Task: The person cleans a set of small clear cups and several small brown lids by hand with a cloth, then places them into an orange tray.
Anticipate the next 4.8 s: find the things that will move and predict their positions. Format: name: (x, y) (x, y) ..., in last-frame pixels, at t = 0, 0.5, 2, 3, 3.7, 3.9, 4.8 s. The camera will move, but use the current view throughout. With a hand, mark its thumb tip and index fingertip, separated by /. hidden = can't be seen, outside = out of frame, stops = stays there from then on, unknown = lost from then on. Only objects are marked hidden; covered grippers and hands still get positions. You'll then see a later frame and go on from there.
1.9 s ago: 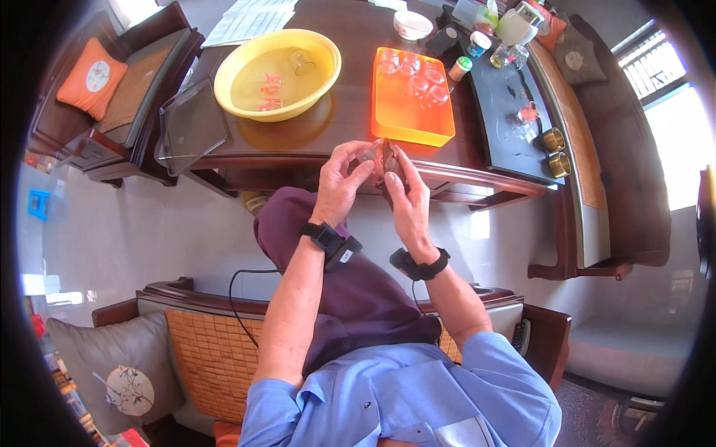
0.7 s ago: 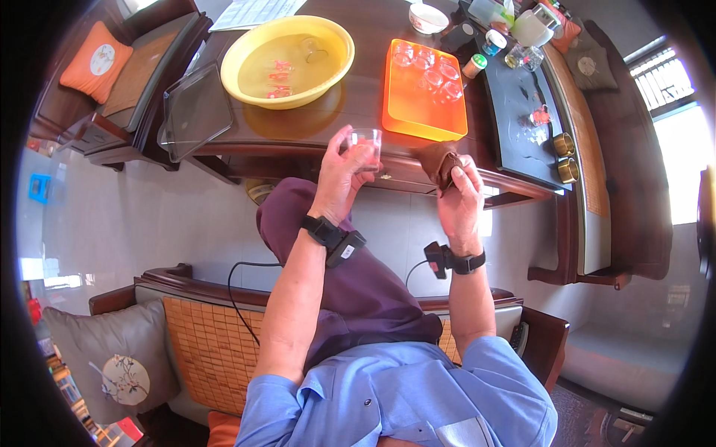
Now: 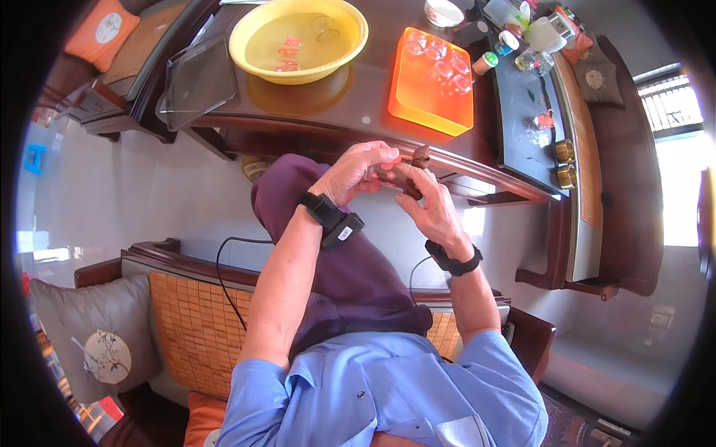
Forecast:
small clear glass cup: (386, 170) (385, 161) (403, 156) (392, 161) (376, 158) (375, 153) (388, 153)
brown cloth: (411, 173) (414, 157) (416, 178) (396, 188) (395, 178) (418, 170) (402, 165)
left hand: (392, 148)/(391, 159) (382, 135)/(393, 149) (400, 141)/(403, 141) (381, 131)/(384, 148) (366, 124)/(382, 142) (361, 122)/(378, 141) (378, 125)/(394, 147)
right hand: (398, 200)/(396, 168) (421, 190)/(425, 168) (410, 163)/(416, 157) (402, 175)/(386, 175) (392, 166)/(390, 166) (428, 159)/(417, 155) (394, 171)/(392, 158)

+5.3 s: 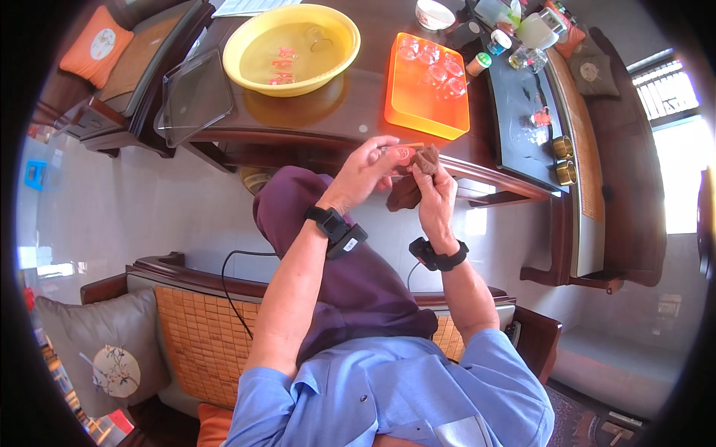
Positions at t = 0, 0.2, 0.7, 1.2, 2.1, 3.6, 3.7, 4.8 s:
small clear glass cup: (401, 158) (394, 165) (378, 167) (402, 160) (409, 161) (405, 161) (405, 160) (397, 158)
brown cloth: (414, 177) (410, 180) (396, 171) (411, 178) (422, 174) (416, 186) (415, 185) (434, 138)
left hand: (397, 155)/(401, 151) (391, 149)/(399, 152) (377, 141)/(385, 161) (396, 154)/(399, 152) (404, 166)/(406, 150) (395, 155)/(400, 144) stops
right hand: (417, 163)/(405, 162) (410, 173)/(401, 168) (398, 197)/(402, 185) (410, 175)/(405, 174) (431, 162)/(421, 164) (410, 176)/(402, 174) (410, 175)/(403, 173) (431, 145)/(421, 133)

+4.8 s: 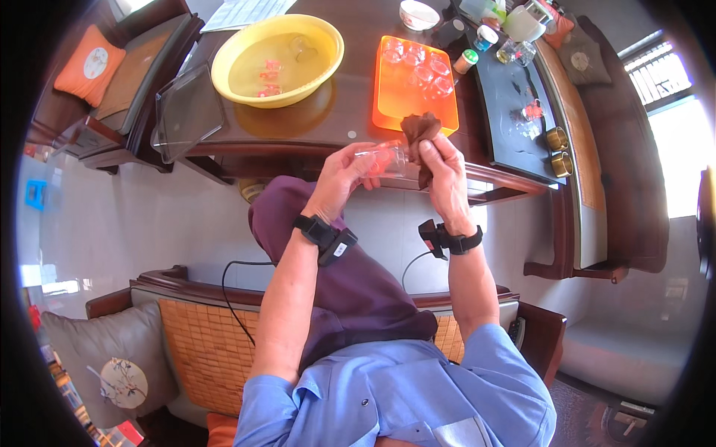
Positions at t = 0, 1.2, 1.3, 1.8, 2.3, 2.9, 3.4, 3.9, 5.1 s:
small clear glass cup: (385, 161) (375, 161) (366, 166) (378, 176) (391, 168) (377, 165) (374, 165) (374, 163) (382, 172)
brown cloth: (421, 139) (423, 148) (377, 164) (383, 196) (404, 198) (398, 156) (384, 154) (385, 165) (388, 157)
left hand: (377, 159)/(384, 148) (356, 140)/(376, 161) (358, 141)/(375, 159) (374, 152)/(384, 162) (395, 187)/(396, 148) (375, 158)/(384, 145) (389, 176)/(383, 148) (384, 178)/(380, 144) (395, 188)/(397, 180)
right hand: (417, 145)/(407, 134) (424, 167)/(425, 146) (402, 187)/(396, 162) (382, 190)/(377, 187) (422, 164)/(402, 161) (404, 182)/(400, 155) (402, 163)/(397, 144) (380, 175)/(387, 147) (403, 159)/(398, 144)

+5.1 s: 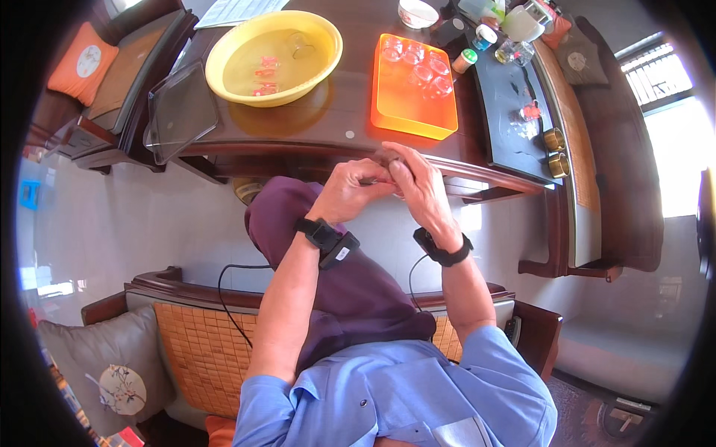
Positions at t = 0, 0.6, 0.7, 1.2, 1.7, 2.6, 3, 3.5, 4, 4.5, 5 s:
small clear glass cup: (383, 174) (380, 157) (371, 151) (360, 153) (377, 170) (367, 154) (374, 160) (380, 174) (374, 174) (378, 161) (394, 164)
brown cloth: (388, 159) (408, 154) (394, 161) (385, 152) (388, 158) (390, 162) (396, 167) (407, 170) (395, 172) (396, 171) (415, 175)
left hand: (395, 190)/(398, 182) (373, 155)/(378, 152) (360, 148)/(366, 144) (352, 144)/(365, 142) (378, 162)/(383, 163) (358, 144)/(371, 141) (367, 151)/(380, 153) (370, 155)/(384, 159) (365, 155)/(379, 161) (371, 151)/(386, 155) (393, 181)/(397, 170)
right hand: (404, 161)/(398, 146) (399, 163)/(395, 138) (388, 175)/(395, 145) (385, 185)/(390, 152) (392, 168)/(391, 150) (395, 175)/(397, 141) (380, 172)/(391, 140) (404, 157)/(395, 156) (395, 164)/(384, 154) (385, 173)/(391, 148) (418, 159)/(409, 154)

